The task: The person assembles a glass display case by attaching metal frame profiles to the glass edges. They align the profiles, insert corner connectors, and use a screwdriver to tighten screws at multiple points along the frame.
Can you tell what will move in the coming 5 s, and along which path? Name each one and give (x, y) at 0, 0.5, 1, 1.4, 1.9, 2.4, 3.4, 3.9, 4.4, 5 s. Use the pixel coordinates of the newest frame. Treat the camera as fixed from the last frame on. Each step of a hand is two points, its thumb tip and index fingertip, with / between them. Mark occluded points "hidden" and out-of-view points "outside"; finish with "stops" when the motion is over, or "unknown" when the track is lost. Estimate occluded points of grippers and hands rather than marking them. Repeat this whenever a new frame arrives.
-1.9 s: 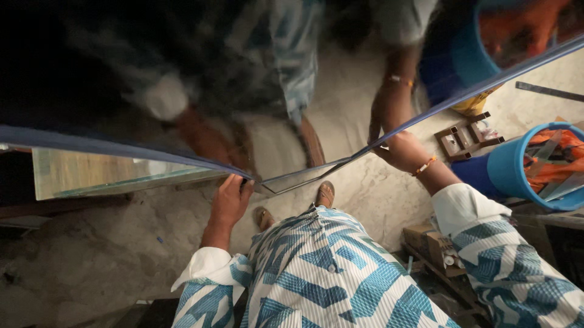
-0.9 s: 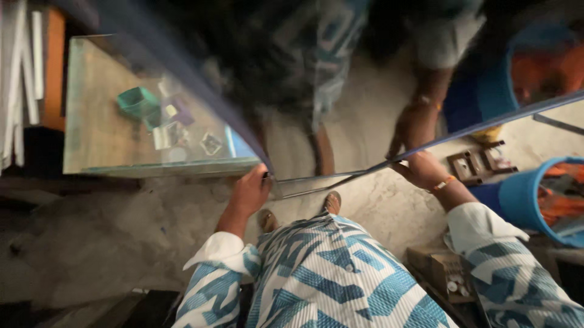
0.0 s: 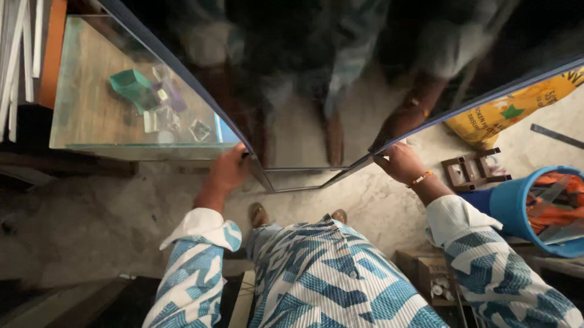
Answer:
dark glass panel in metal frame: (315, 91) (318, 104) (311, 107) (316, 111) (312, 116) (318, 118) (319, 148) (321, 167) (323, 161) (321, 167)
left hand: (252, 155)/(250, 142) (252, 162)/(249, 154) (256, 166)/(254, 159) (252, 161)/(251, 150) (253, 165)/(251, 156) (254, 163)/(252, 152) (257, 167)/(252, 161) (259, 174)/(253, 168) stops
right hand: (370, 157)/(371, 151) (373, 162)/(375, 157) (378, 163)/(382, 160) (379, 160)/(384, 155) (374, 164)/(381, 160) (385, 163)/(385, 158) (380, 169)/(383, 163) (373, 173)/(375, 166) (385, 172)/(386, 166) (388, 174)/(390, 164)

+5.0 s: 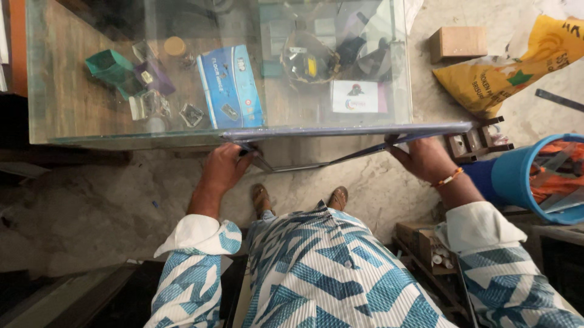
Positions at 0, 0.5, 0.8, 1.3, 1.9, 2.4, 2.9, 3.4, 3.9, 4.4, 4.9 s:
dark glass panel in metal frame: (319, 146) (318, 152) (315, 156) (308, 153) (312, 155) (309, 152) (309, 162) (310, 160) (306, 156) (310, 161) (311, 166)
left hand: (254, 155)/(246, 152) (252, 160)/(251, 149) (253, 163)/(250, 151) (249, 157)/(249, 145) (250, 160)/(254, 146) (250, 159)/(250, 149) (254, 169)/(258, 153) (254, 170)/(254, 157) (260, 169)/(258, 158) (263, 172)/(262, 163) (267, 176)/(266, 167)
right hand: (390, 150)/(392, 139) (380, 156)/(382, 145) (376, 158)/(378, 147) (377, 153)/(378, 144) (371, 159)/(370, 146) (380, 154)/(381, 148) (374, 160)/(369, 148) (372, 175)/(362, 122) (319, 153)/(319, 147) (321, 159)/(322, 155) (321, 164)/(321, 161)

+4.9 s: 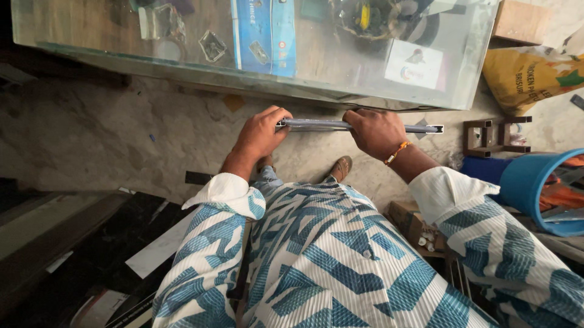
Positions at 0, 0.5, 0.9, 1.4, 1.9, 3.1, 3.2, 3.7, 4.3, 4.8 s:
dark glass panel in metal frame: (339, 126) (340, 131) (343, 134) (338, 133) (339, 132) (343, 138) (341, 140) (342, 132) (336, 118) (324, 125)
left hand: (288, 128)/(289, 117) (290, 134)/(291, 124) (292, 136)/(290, 121) (287, 129)/(290, 126) (291, 125)/(295, 122) (306, 134)/(288, 127) (304, 136)/(287, 129) (301, 128)/(287, 118) (289, 113)/(273, 88) (275, 147)/(260, 134)
right hand: (352, 126)/(352, 122) (348, 133)/(350, 131) (352, 137)/(344, 127) (346, 135)/(346, 134) (347, 132)/(348, 132) (345, 140)/(348, 138) (344, 141)/(347, 138) (346, 135)/(348, 130) (384, 129)/(388, 93) (418, 119)/(425, 101)

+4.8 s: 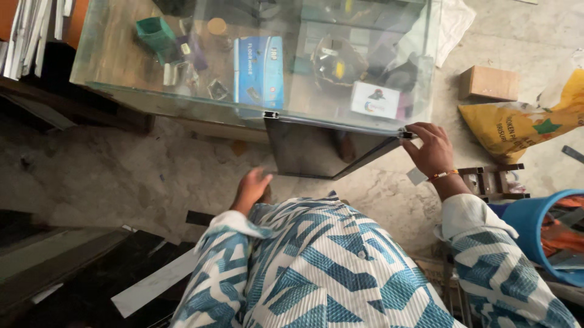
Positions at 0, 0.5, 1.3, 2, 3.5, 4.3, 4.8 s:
dark glass panel in metal frame: (321, 149) (310, 139) (299, 140) (302, 145) (323, 151) (341, 152) (344, 149)
left hand: (279, 167)/(266, 158) (281, 166)/(274, 154) (335, 143)/(344, 132) (342, 153)/(348, 143) (315, 165)/(319, 137) (292, 156)/(295, 139) (291, 153)/(299, 139)
right hand: (400, 140)/(405, 125) (376, 135)/(377, 124) (350, 152)/(353, 141) (354, 160)/(357, 148) (387, 146)/(395, 138) (324, 174)/(334, 146) (298, 170)/(304, 138)

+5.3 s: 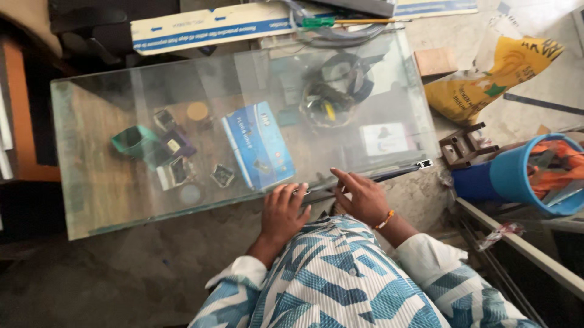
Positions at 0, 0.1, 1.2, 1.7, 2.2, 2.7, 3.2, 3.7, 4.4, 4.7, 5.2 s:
black metal profile bar: (356, 5) (356, 5) outside (291, 128) (286, 143) (281, 145) (292, 149) (300, 152) (303, 147) stops
long black screw: hidden hidden hidden hidden hidden hidden (370, 119) (360, 134) (381, 140) (385, 127) (390, 126)
long black screw: hidden hidden hidden hidden hidden hidden (369, 117) (365, 133) (392, 124) stops
left hand: (308, 206)/(305, 185) (307, 201)/(296, 181) (287, 167)/(267, 149) (271, 162)/(257, 148) (267, 161)/(268, 159) (274, 155)/(271, 154) (267, 162)/(272, 168) (268, 166)/(273, 183) (300, 156)/(304, 143) stops
right hand: (336, 190)/(333, 169) (347, 175)/(344, 157) (342, 19)/outside (347, 128)/(337, 121) (322, 25)/(330, 16) (329, 8)/outside (374, 120)/(367, 111) (364, 137)/(360, 129) (392, 135)/(392, 133) (401, 121)/(404, 118) (403, 118)/(407, 115)

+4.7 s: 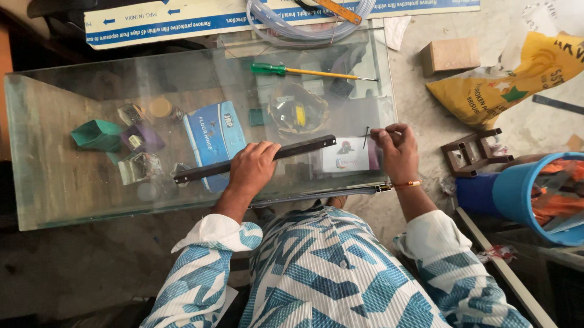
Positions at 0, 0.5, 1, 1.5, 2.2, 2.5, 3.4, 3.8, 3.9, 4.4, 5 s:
black metal profile bar: (255, 159) (256, 158) (256, 159) (263, 160) (267, 167) (289, 184) (303, 183) stops
long black screw: (366, 136) (373, 135) (366, 139) (355, 147) hidden hidden hidden hidden hidden hidden hidden
left hand: (274, 160)/(277, 145) (275, 161)/(277, 145) (273, 160)/(277, 145) (279, 159)/(284, 142) (288, 165)/(292, 147) (314, 191)/(319, 174) (331, 189)/(327, 174) (332, 192)/(328, 177) stops
right hand: (384, 132)/(388, 128) (388, 128)/(393, 125) (378, 135)/(383, 132) (361, 155)/(367, 158) (361, 157)/(363, 146) (388, 176)/(387, 165) (384, 169)/(383, 167) stops

